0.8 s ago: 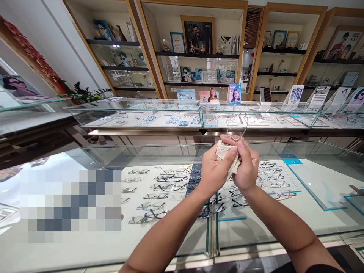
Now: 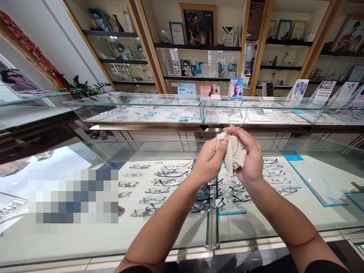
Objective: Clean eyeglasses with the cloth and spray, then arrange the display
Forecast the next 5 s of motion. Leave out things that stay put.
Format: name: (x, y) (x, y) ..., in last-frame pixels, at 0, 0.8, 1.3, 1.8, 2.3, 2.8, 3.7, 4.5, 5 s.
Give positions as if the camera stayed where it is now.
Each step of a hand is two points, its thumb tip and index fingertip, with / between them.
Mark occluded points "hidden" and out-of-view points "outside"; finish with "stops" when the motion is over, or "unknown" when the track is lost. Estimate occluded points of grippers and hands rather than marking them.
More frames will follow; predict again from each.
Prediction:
cream cleaning cloth: (233, 153) (235, 153) (230, 152) (227, 143) (218, 128) (214, 144) (220, 142) (215, 145) (212, 143)
thin silver metal eyeglasses: (234, 130) (235, 128) (236, 127) (235, 127) (224, 131) (220, 136) (223, 133) hidden hidden
left hand: (234, 137)/(228, 154) (234, 141)/(232, 153) (240, 148)/(237, 146) (217, 127)/(228, 144) (222, 132)/(224, 134) (212, 125)/(210, 141) (218, 129)/(223, 137) (213, 128)/(215, 138) (211, 125)/(215, 137)
right hand: (238, 132)/(226, 130) (237, 134)/(229, 133) (233, 135)/(228, 136) (238, 129)/(233, 135) (224, 138)/(226, 151) (216, 155)/(218, 162) (222, 146)/(222, 154) (213, 159)/(214, 162) (206, 161)/(212, 165)

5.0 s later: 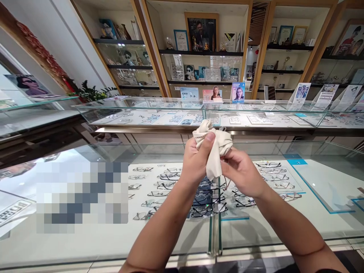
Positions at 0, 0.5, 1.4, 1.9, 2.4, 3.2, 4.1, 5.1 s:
cream cleaning cloth: (215, 147) (231, 146) (242, 154) (244, 161) (261, 158) (263, 151) (256, 149) (255, 152)
thin silver metal eyeglasses: hidden (247, 127) (237, 137) (233, 149) (216, 131) (226, 131) (224, 138) (221, 142)
left hand: (215, 130)/(218, 141) (229, 140)/(225, 144) (228, 153)/(224, 155) (234, 155)/(224, 130) (215, 134)/(189, 121) (215, 139)/(198, 121) (210, 145)/(204, 134) (209, 147)/(204, 139)
right hand: (210, 166)/(215, 169) (249, 141)/(238, 151) (241, 137)/(238, 150) (244, 137)/(239, 151) (247, 140)/(249, 127) (242, 142)/(248, 127) (239, 145)/(241, 133) (237, 149)/(239, 141)

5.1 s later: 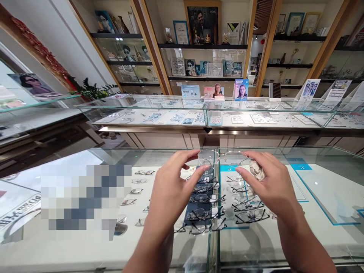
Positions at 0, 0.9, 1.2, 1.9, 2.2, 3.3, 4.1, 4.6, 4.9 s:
thin silver metal eyeglasses: (221, 158) (223, 160) (223, 160) (223, 160) (223, 159) (222, 157) (222, 154) (221, 151) (223, 148)
left hand: (207, 164)/(202, 153) (208, 167)/(201, 158) (210, 166)/(201, 157) (212, 167)/(203, 160) (211, 165)/(203, 157) (210, 163)/(203, 152) (211, 160)/(203, 151) (212, 157)/(204, 146) (207, 157)/(197, 140)
right hand: (237, 167)/(240, 155) (241, 166)/(242, 160) (241, 167)/(243, 157) (242, 163)/(242, 152) (241, 164)/(241, 154) (239, 163)/(241, 157) (238, 162)/(241, 154) (239, 162)/(242, 150) (249, 155)/(252, 141)

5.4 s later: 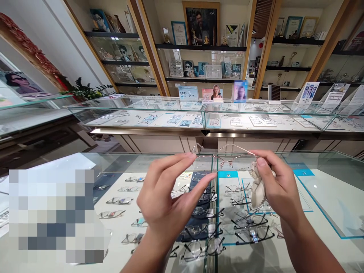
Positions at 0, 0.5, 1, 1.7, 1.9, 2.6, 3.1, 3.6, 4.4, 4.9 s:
cream cleaning cloth: (259, 186) (266, 195) (263, 190) (262, 190) (264, 190) (251, 202) outside (208, 271) (196, 211) (193, 197)
thin silver metal eyeglasses: (223, 160) (225, 164) (220, 162) (219, 162) (218, 162) (218, 195) outside (179, 248) hidden hidden
left hand: (209, 173)/(197, 156) (211, 175)/(199, 156) (209, 174)/(192, 156) (210, 173)/(191, 156) (208, 170)/(190, 154) (197, 193)/(202, 172) unknown
right hand: (256, 158)/(246, 154) (261, 162)/(250, 163) (254, 161)/(244, 163) (248, 158)/(237, 161) (250, 160)/(238, 161) (230, 204)/(219, 182) outside/(186, 270) (165, 256)/(174, 252) (186, 202)/(185, 199) (185, 192)/(185, 191)

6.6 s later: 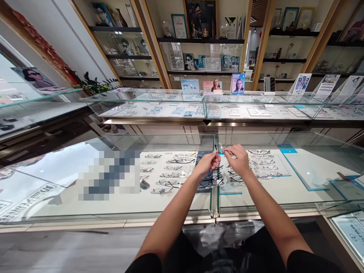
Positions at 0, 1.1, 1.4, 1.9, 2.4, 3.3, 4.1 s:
cream cleaning cloth: hidden (227, 169) (229, 167) (230, 165) (226, 163) (231, 158) (224, 156)
dark-framed eyeglasses with tag: (221, 152) (221, 151) (222, 152) (221, 151) (221, 150) (228, 145) (218, 150)
left hand: (219, 149)/(218, 160) (221, 154)/(217, 158) (221, 152)/(218, 156) (221, 155)/(218, 156) (222, 155)/(218, 155) (209, 144)/(204, 144) (219, 157)/(222, 152)
right hand: (225, 150)/(222, 152) (221, 156)/(224, 156) (222, 154)/(226, 156) (223, 152)/(225, 154) (224, 152)/(226, 153) (230, 148)/(231, 150) (226, 151)/(227, 154)

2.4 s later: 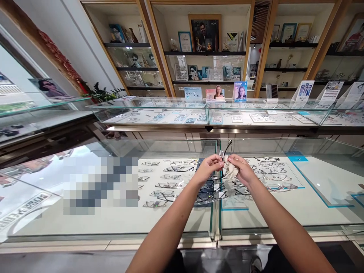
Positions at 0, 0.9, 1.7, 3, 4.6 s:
cream cleaning cloth: (230, 172) (236, 166) (228, 163) (221, 157) (100, 156)
dark-framed eyeglasses with tag: (224, 157) (232, 151) (221, 156) (228, 158) (243, 154)
left hand: (225, 163)/(220, 163) (211, 150)/(205, 150) (222, 165)/(225, 159) (220, 156)/(219, 153) (68, 132)/(64, 138)
right hand: (228, 159)/(229, 161) (234, 154)/(235, 157) (230, 158)/(231, 162) (233, 159)/(234, 163) (245, 150)/(245, 152)

